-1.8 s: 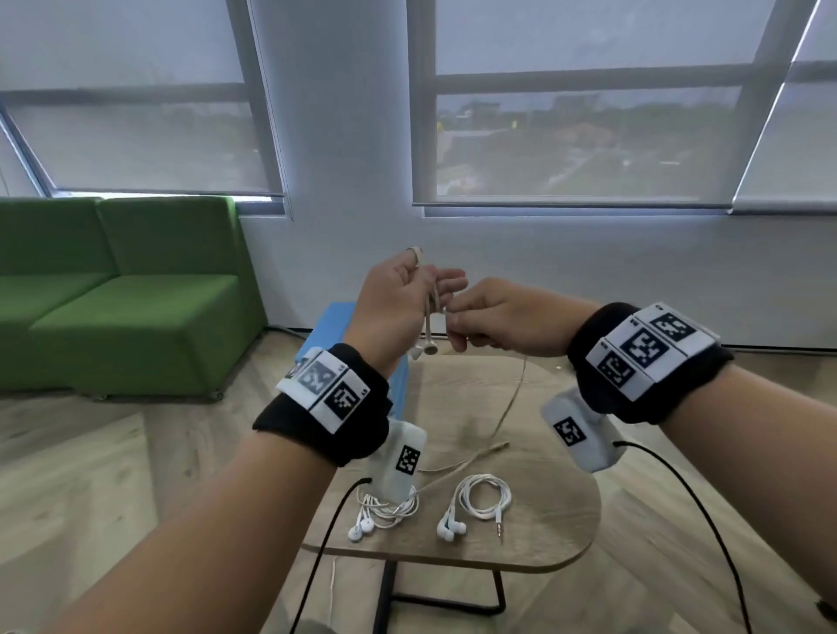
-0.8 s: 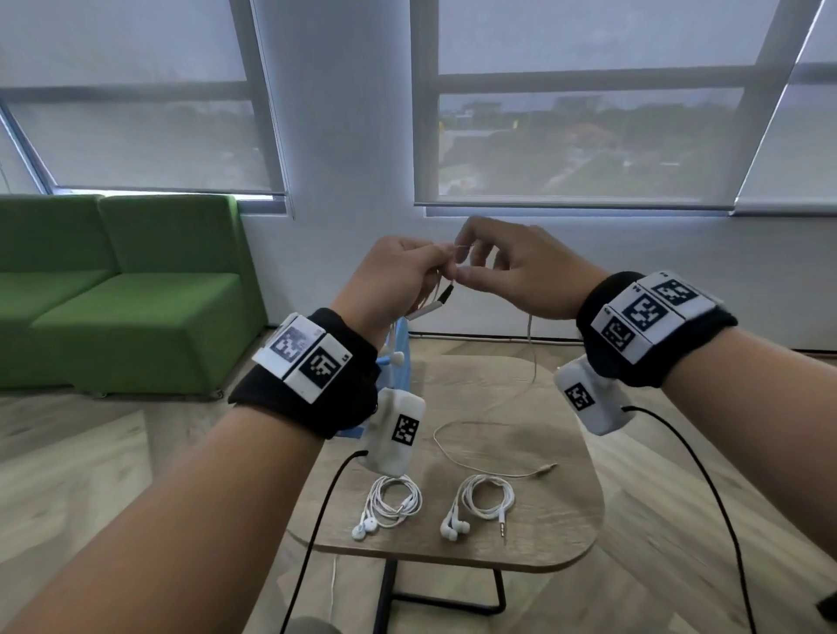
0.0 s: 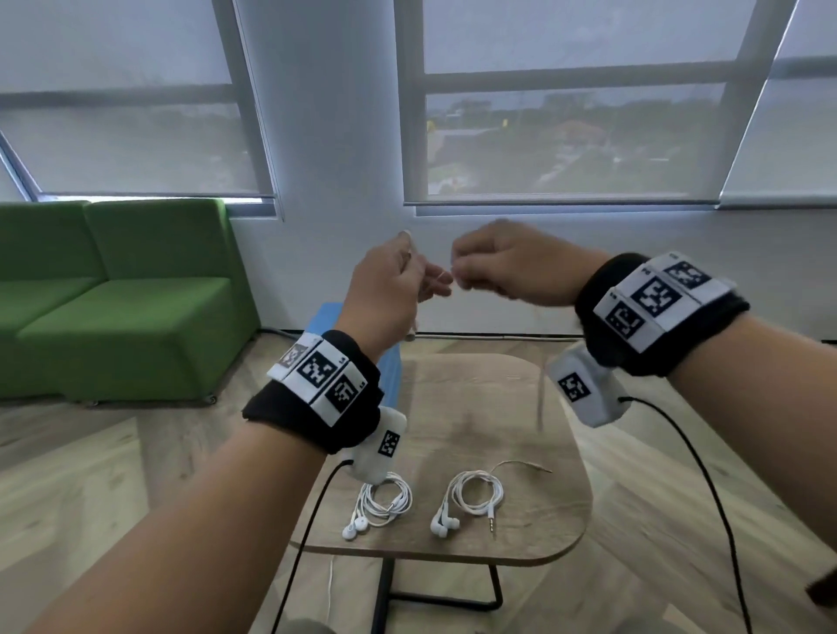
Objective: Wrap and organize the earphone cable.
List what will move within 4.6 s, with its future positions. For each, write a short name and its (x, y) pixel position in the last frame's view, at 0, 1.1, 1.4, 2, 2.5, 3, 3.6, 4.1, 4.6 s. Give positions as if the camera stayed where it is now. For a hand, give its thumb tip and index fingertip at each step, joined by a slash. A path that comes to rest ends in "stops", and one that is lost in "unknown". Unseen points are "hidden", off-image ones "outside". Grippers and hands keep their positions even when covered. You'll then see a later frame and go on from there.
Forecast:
beige earphones with black splitter: (413, 290) (452, 300) (425, 296) (448, 318) (417, 325) (445, 340) (438, 375) (439, 374) (441, 390)
left hand: (414, 252)/(422, 274) (445, 259)/(475, 281) (426, 239)/(446, 245) (435, 290)/(464, 309) (422, 290)/(435, 298) (435, 310)/(462, 324) (439, 345)/(453, 357) stops
right hand: (458, 273)/(472, 292) (470, 247)/(490, 270) (449, 314)/(464, 340) (476, 290)/(486, 314) (449, 348)/(452, 362) (448, 309)/(457, 310) (444, 330)/(447, 334) (443, 330)/(446, 339) (451, 338)/(453, 346)

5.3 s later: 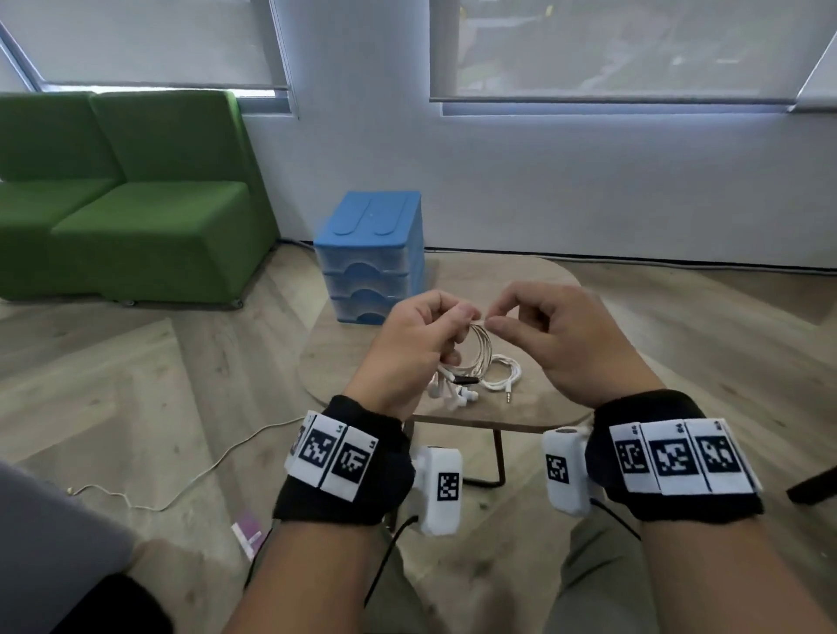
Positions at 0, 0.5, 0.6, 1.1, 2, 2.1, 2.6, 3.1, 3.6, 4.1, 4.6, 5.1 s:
beige earphones with black splitter: (471, 353) (470, 364) (464, 359) (484, 345) (492, 353) (493, 352) (479, 355) (467, 339) (455, 321) (455, 336) (448, 319) (470, 294)
left hand: (465, 309)/(474, 321) (469, 316)/(479, 318) (472, 328)/(479, 315) (470, 327)/(477, 309) (483, 336)/(490, 323) (482, 335)/(489, 322) (467, 328)/(474, 326) (460, 314)/(465, 307) (446, 306)/(443, 282) (466, 316)/(467, 307) (460, 304)/(460, 293) (453, 300)/(472, 269)
right hand: (486, 321)/(494, 328) (474, 346)/(461, 319) (475, 345)/(462, 327) (494, 332)/(482, 319) (513, 338)/(493, 308) (513, 335)/(495, 304) (476, 355)/(478, 327) (484, 317)/(487, 303) (501, 316)/(498, 314) (471, 316)/(468, 300) (463, 319)/(454, 282) (484, 297)/(468, 264)

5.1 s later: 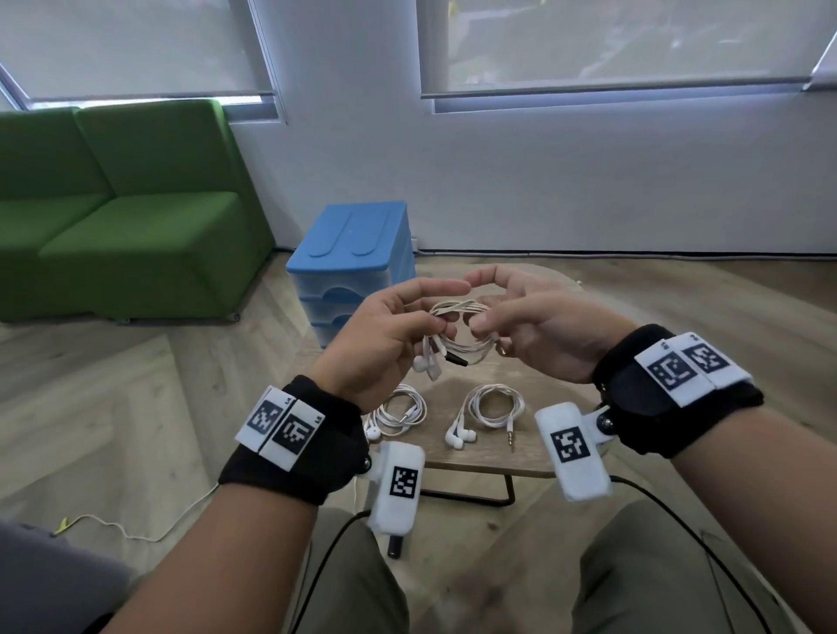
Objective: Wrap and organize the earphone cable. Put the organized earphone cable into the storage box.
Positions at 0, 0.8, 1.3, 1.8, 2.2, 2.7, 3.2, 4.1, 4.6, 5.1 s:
beige earphones with black splitter: (458, 332) (455, 334) (460, 332) (480, 353) (482, 356) (423, 359) stops
translucent plastic top drawer: (339, 284) (339, 284) (339, 284) (339, 284) (339, 284) (339, 284) (339, 284) (343, 289) (335, 312) (337, 324)
left hand: (441, 331)/(462, 295) (465, 316)/(463, 307) (456, 325)/(466, 313) (476, 347)/(465, 342) (477, 350)/(462, 343) (416, 278)/(425, 277) (319, 269)/(300, 273) (324, 271)/(300, 290) (304, 305)/(277, 297) (290, 300)/(302, 259)
right hand: (476, 332)/(457, 289) (485, 347)/(470, 331) (473, 328)/(464, 312) (492, 347)/(485, 336) (492, 347)/(489, 343) (444, 246)/(434, 244) (372, 258)/(365, 242) (373, 262)/(364, 246) (376, 260)/(366, 246) (380, 264)/(368, 246)

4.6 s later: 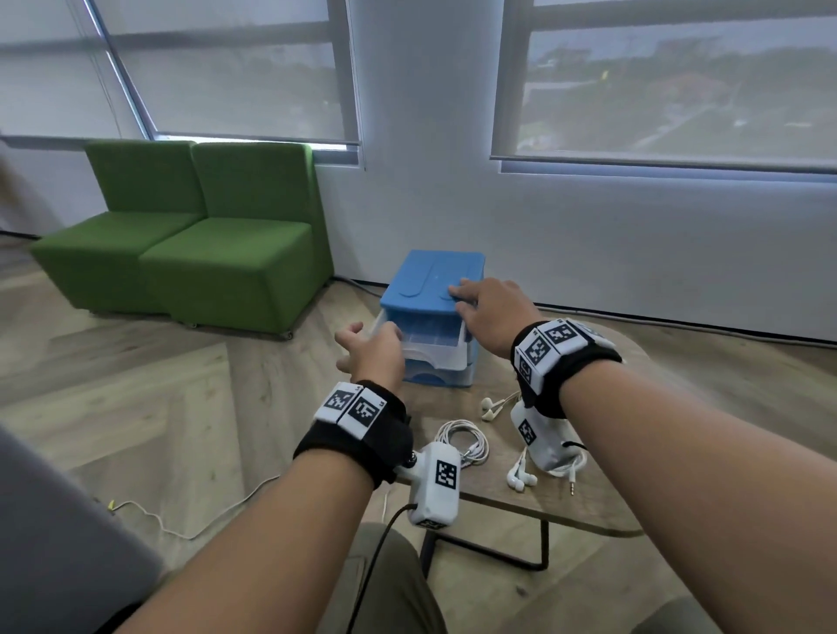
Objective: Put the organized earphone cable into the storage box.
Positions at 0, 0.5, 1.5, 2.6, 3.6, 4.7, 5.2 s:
beige earphones with black splitter: (502, 404) (502, 404) (534, 383) (419, 332) (413, 325) (420, 320) (420, 320)
coiled white earphones: (547, 469) (547, 469) (547, 469) (547, 469) (547, 469) (549, 454) (532, 383)
translucent plastic top drawer: (424, 342) (427, 354) (422, 360) stops
left hand: (391, 332)/(366, 322) (382, 327)/(395, 293) (373, 327)/(389, 291) (373, 322)/(393, 289) (372, 322)/(391, 292) (375, 326)/(393, 310) (375, 327)/(384, 296)
right hand: (461, 302)/(451, 288) (464, 305)/(453, 288) (530, 368)/(549, 371) (449, 310)/(437, 300) (435, 325)/(449, 324) (561, 448)/(564, 431) (540, 362)/(547, 364)

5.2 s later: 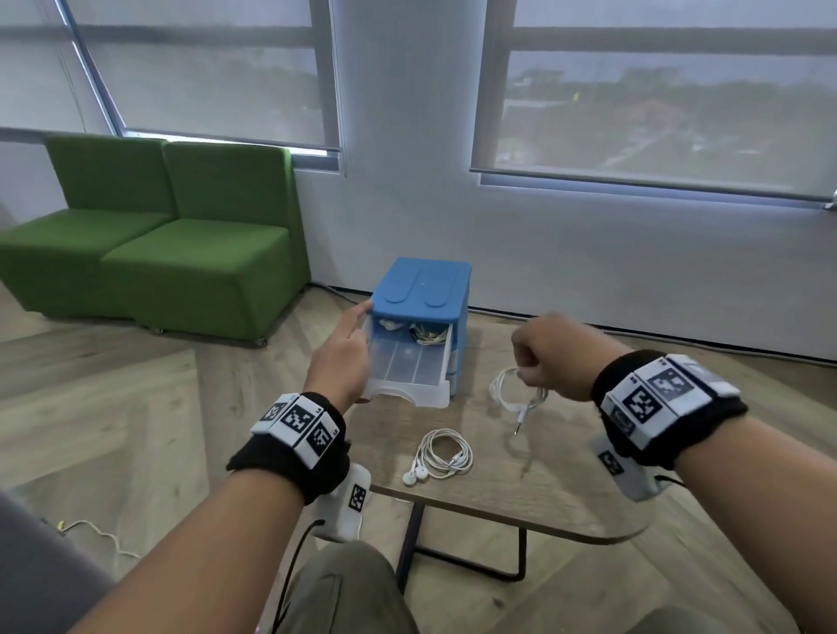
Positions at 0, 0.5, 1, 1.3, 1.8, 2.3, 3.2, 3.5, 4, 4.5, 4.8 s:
coiled white earphones: (517, 393) (425, 298) (391, 350) (382, 352) stops
coiled white earphones: (442, 455) (442, 455) (442, 455) (442, 455) (442, 455) (450, 458) (427, 318) (406, 357) stops
left hand: (359, 335)/(368, 304) (361, 324)/(371, 301) (359, 316)/(376, 293) (353, 323)/(374, 295) (353, 332)/(377, 295) (366, 331)/(378, 297) (352, 333)/(371, 300) (351, 325)/(372, 292) stops
right hand: (524, 372)/(531, 374) (445, 278)/(453, 276) (409, 323)/(412, 317) (403, 321)/(406, 313) (468, 342)/(477, 354) (458, 432)/(455, 433) (431, 290)/(435, 291) (419, 328)/(421, 335) (430, 335)/(420, 340) (421, 354)/(426, 367) (399, 389)/(419, 367)

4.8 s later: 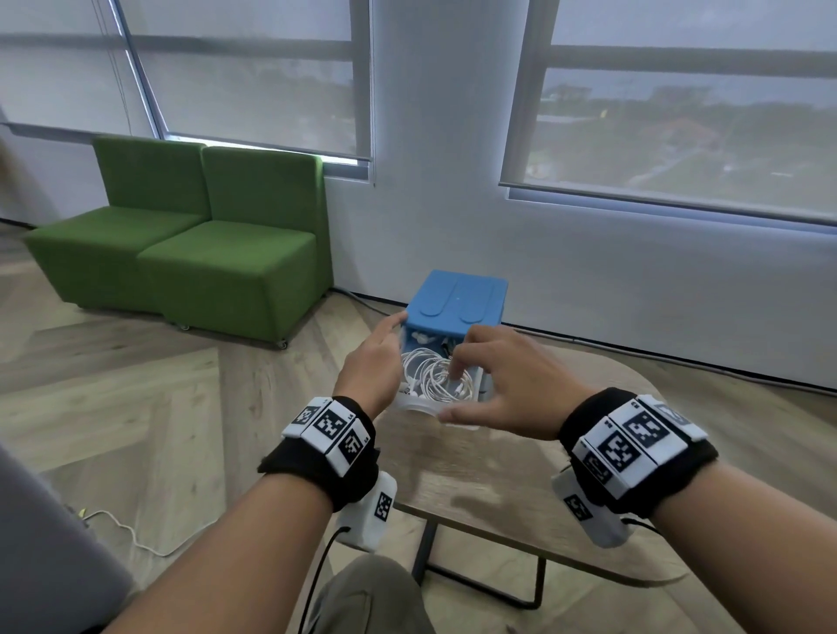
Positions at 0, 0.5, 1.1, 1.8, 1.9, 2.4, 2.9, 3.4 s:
translucent plastic top drawer: (439, 388) (447, 357) (442, 350) stops
left hand: (387, 336)/(407, 309) (399, 331)/(415, 313) (407, 342)/(418, 307) (416, 335)/(419, 304) (416, 335)/(418, 303) (409, 334)/(417, 304) (407, 331)/(422, 304) (444, 340)/(446, 307)
right hand: (436, 408)/(455, 385) (462, 364)/(472, 305) (473, 355)/(480, 301) (474, 349)/(476, 305) (476, 347)/(475, 304) (474, 346)/(476, 304) (478, 352)/(484, 303) (574, 414)/(566, 397)

